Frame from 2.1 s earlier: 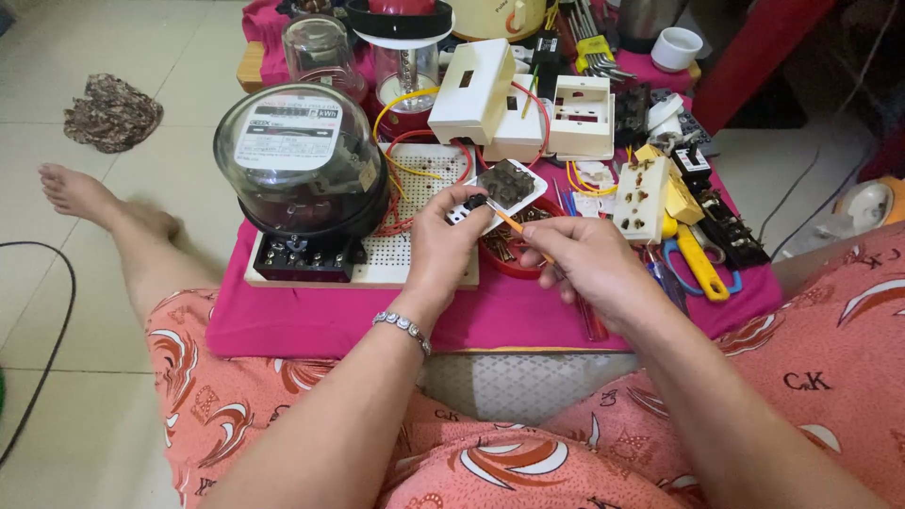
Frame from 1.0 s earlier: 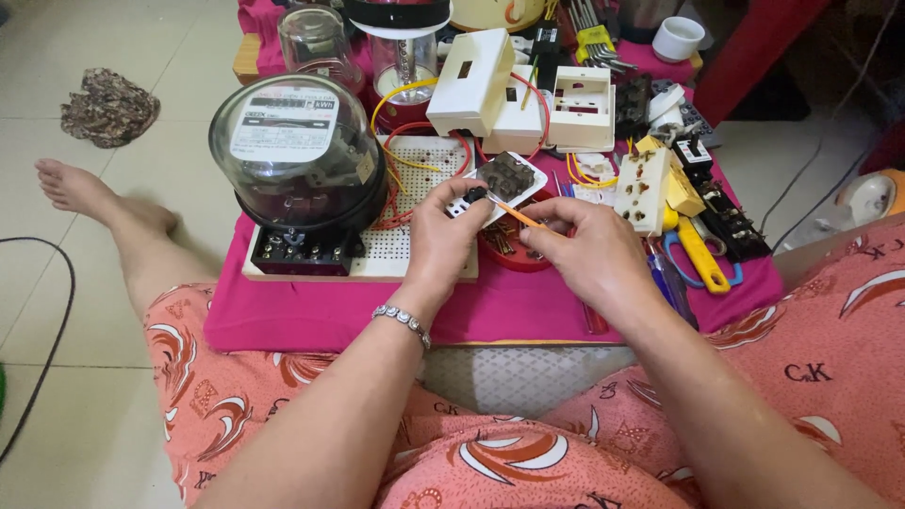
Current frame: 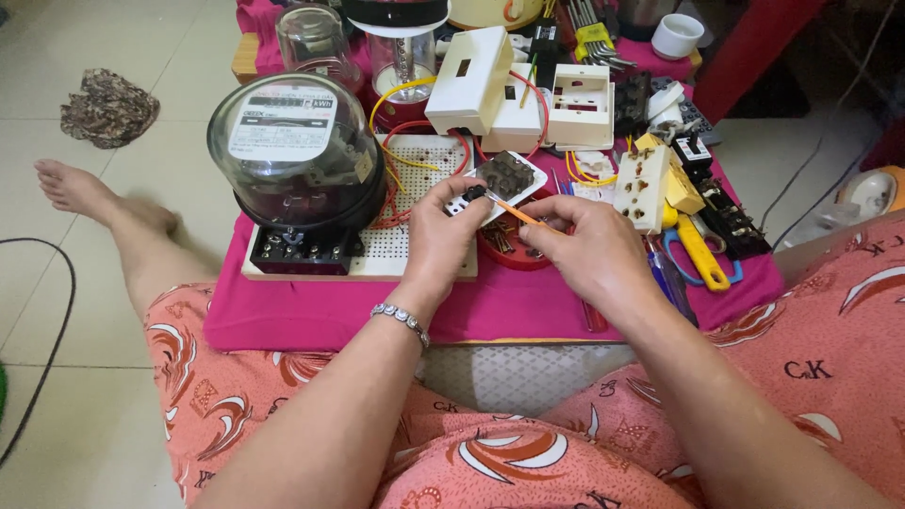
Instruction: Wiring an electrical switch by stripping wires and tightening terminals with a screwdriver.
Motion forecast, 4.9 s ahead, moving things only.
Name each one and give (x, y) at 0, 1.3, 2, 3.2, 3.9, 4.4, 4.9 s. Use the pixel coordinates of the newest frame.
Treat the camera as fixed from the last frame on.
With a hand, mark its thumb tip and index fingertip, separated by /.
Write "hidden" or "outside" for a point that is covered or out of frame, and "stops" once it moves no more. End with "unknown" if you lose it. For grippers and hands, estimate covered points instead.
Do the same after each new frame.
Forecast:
small orange screwdriver: (525, 218) (518, 210) (520, 215) (524, 223) (497, 214) stops
left hand: (489, 206)/(485, 188) (483, 198)/(479, 181) (488, 207)/(484, 187) (487, 203)/(485, 179) (466, 209)/(482, 177) (471, 209)/(483, 178) (474, 208)/(484, 175)
right hand: (531, 240)/(526, 220) (533, 224)/(527, 216) (533, 222)/(522, 210) (526, 215)/(520, 212) (522, 232)/(516, 214) (520, 221)/(512, 209) (524, 223)/(518, 211)

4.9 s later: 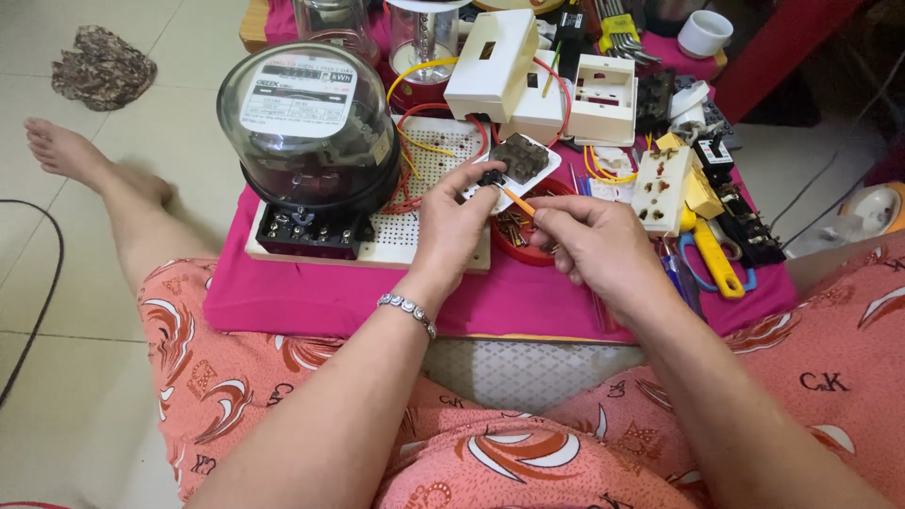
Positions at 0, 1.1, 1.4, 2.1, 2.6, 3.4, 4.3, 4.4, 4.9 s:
white switch and socket plate: (511, 170) (505, 170) (514, 174) (520, 185) (517, 177) (498, 165) (491, 164) (492, 164) (478, 154)
small orange screwdriver: (527, 209) (651, 214) (662, 191) (627, 231) stops
long red-handled screwdriver: (602, 314) (602, 314) (602, 314) (602, 314) (618, 262) (681, 189) (620, 192) stops
left hand: (491, 199)/(503, 165) (497, 197)/(501, 167) (501, 178)/(505, 174) (492, 171)/(509, 187) (515, 180)/(503, 181) (496, 192)/(469, 139) (487, 182)/(457, 155) (488, 179)/(466, 154) (467, 163)/(460, 151)
right hand: (543, 217)/(535, 205) (585, 181)/(576, 176) (641, 214)/(640, 190) (624, 233)/(626, 204) (581, 278)/(595, 254) (583, 207)/(588, 199) (582, 217)/(599, 202) (583, 228)/(590, 212) (571, 217)/(600, 194)

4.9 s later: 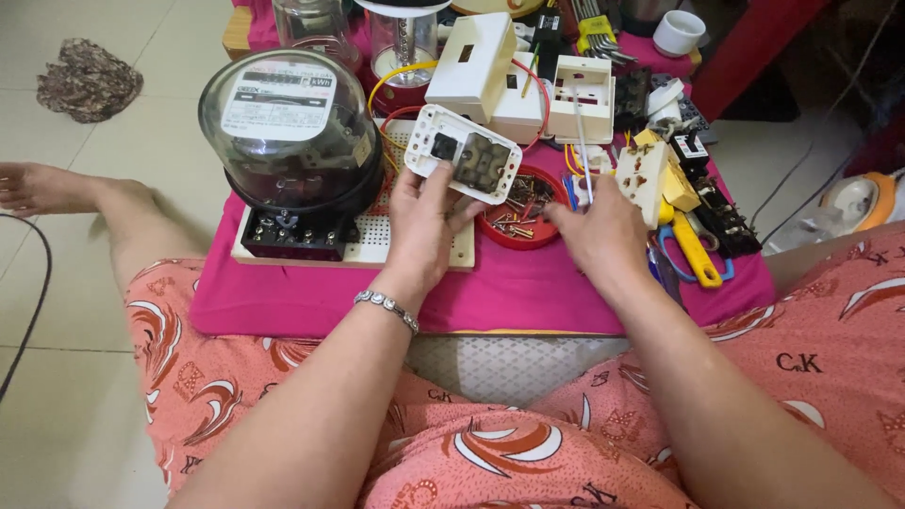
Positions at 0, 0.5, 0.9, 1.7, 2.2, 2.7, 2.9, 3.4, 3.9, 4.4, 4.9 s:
white switch and socket plate: (462, 154) (450, 150) (452, 144) (452, 136) (454, 140) (455, 141) (455, 139) (459, 142) (457, 147) stops
long red-handled screwdriver: (590, 191) (603, 178) (573, 194) (581, 213) (578, 236) (573, 235) (577, 235) (571, 240) (565, 247) stops
left hand: (451, 163)/(445, 151) (434, 150)/(433, 144) (483, 169)/(452, 147) (488, 164)/(462, 142) (475, 173)/(465, 153) (475, 175)/(462, 153) (476, 174)/(463, 150) (484, 177)/(479, 159) (492, 183)/(478, 159) (486, 185)/(478, 161) (480, 183)/(474, 162)
right hand: (556, 214)/(584, 191) (570, 196)/(588, 173) (568, 235)/(567, 190) (580, 253)/(580, 215) (576, 260)/(565, 222) (584, 256)/(561, 225) (595, 240)/(562, 223) (586, 255)/(555, 229) (577, 244)/(551, 254) (558, 269)/(549, 255) (545, 226)/(537, 232)

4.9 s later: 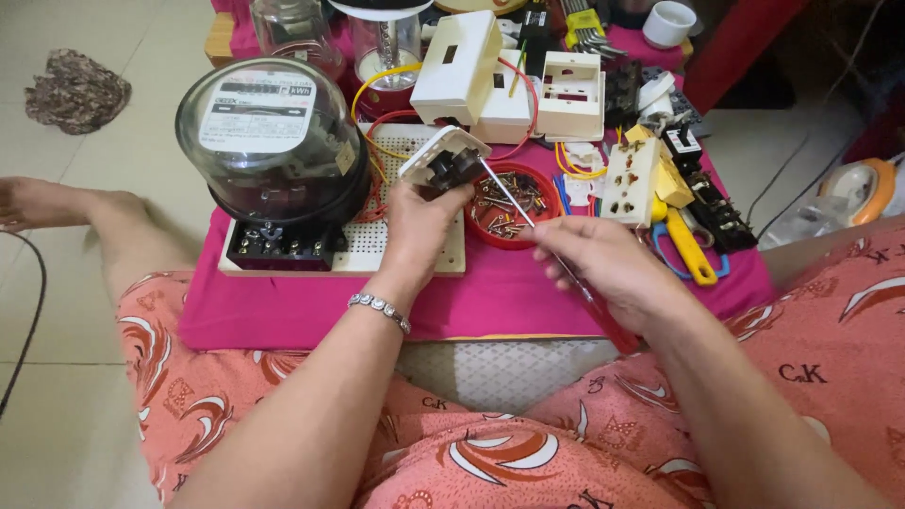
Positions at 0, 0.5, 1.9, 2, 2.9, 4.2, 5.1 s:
white switch and socket plate: (445, 158) (451, 164) (424, 149) (426, 149) (468, 139) (485, 148) (482, 149)
long red-handled screwdriver: (554, 254) (557, 250) (575, 249) (572, 251) (547, 244) stops
left hand: (471, 190)/(464, 169) (475, 196)/(467, 169) (467, 173)/(441, 158) (467, 171)/(427, 150) (474, 176)/(451, 140) (485, 187)/(469, 147) (485, 187)/(466, 146)
right hand: (537, 231)/(530, 237) (543, 230)/(533, 228) (563, 240)/(562, 219) (558, 242)/(561, 218) (543, 235)/(532, 221) (539, 239)/(534, 224) (533, 231)/(536, 223)

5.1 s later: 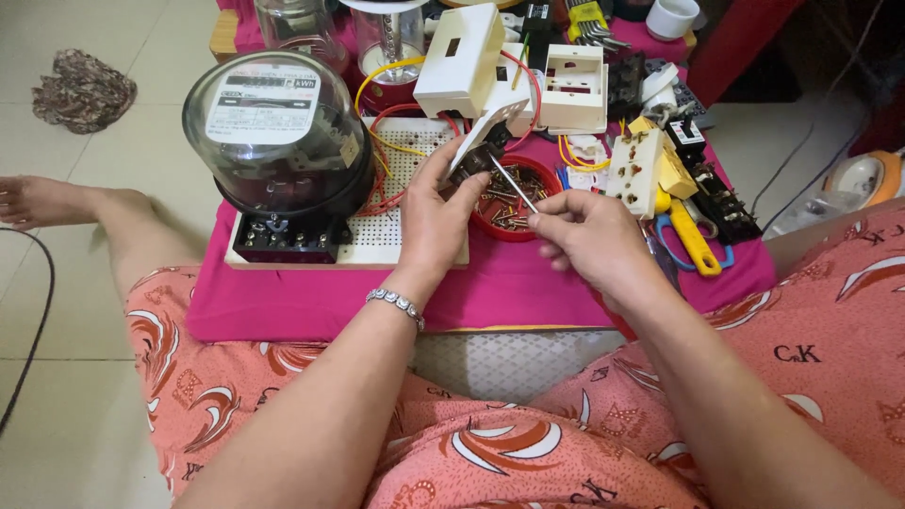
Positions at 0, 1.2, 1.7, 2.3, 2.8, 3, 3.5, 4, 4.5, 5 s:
white switch and socket plate: (485, 140) (467, 131) (462, 125) (475, 143) (483, 145) (484, 145) (480, 147) (480, 150) (474, 148) (471, 147)
left hand: (488, 178)/(468, 137) (470, 167)/(447, 133) (474, 169)/(438, 134) (482, 171)/(460, 132) (488, 174)/(469, 131) (488, 178)/(471, 131) (485, 183)/(470, 139) (482, 186)/(469, 142) (476, 183)/(461, 141) (474, 180)/(459, 136)
right hand: (536, 222)/(539, 214) (566, 235)/(558, 230) (546, 225)/(538, 203) (542, 218)/(530, 208) (527, 218)/(507, 219) (529, 216)/(508, 217) (538, 228)/(533, 216) (547, 218)/(536, 218) (546, 228)/(547, 214) (566, 234)/(564, 230)

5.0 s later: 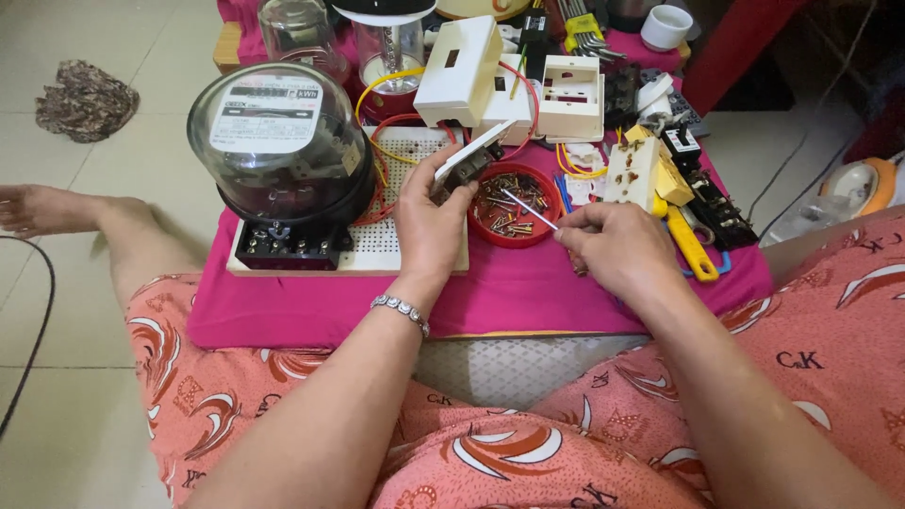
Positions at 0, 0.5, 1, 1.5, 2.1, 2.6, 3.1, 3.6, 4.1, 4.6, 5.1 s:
white switch and socket plate: (471, 156) (473, 154) (455, 155) (436, 153) (473, 146) (491, 150) (485, 137) (483, 140) (482, 149) stops
long red-handled screwdriver: (570, 240) (561, 231) (552, 237) (546, 238) (553, 232) (559, 225) (562, 225) (557, 235) (556, 245) (556, 244) (557, 237)
left hand: (474, 188)/(459, 145) (477, 176)/(447, 141) (462, 165)/(428, 140) (448, 167)/(397, 149) (491, 169)/(458, 137) (505, 170)/(488, 130) (501, 163)/(478, 128) (497, 166)/(476, 129) (496, 179)/(476, 139) (500, 180)/(479, 140) (503, 182)/(484, 139)
right hand: (565, 241)/(563, 237) (550, 227)/(543, 207) (543, 238)/(531, 209) (538, 235)/(527, 212) (544, 221)/(533, 205) (559, 221)/(547, 209) (564, 223)/(552, 216) (559, 226)/(544, 225) (551, 234)/(536, 232) (550, 247)/(552, 232) (550, 236)/(547, 232)

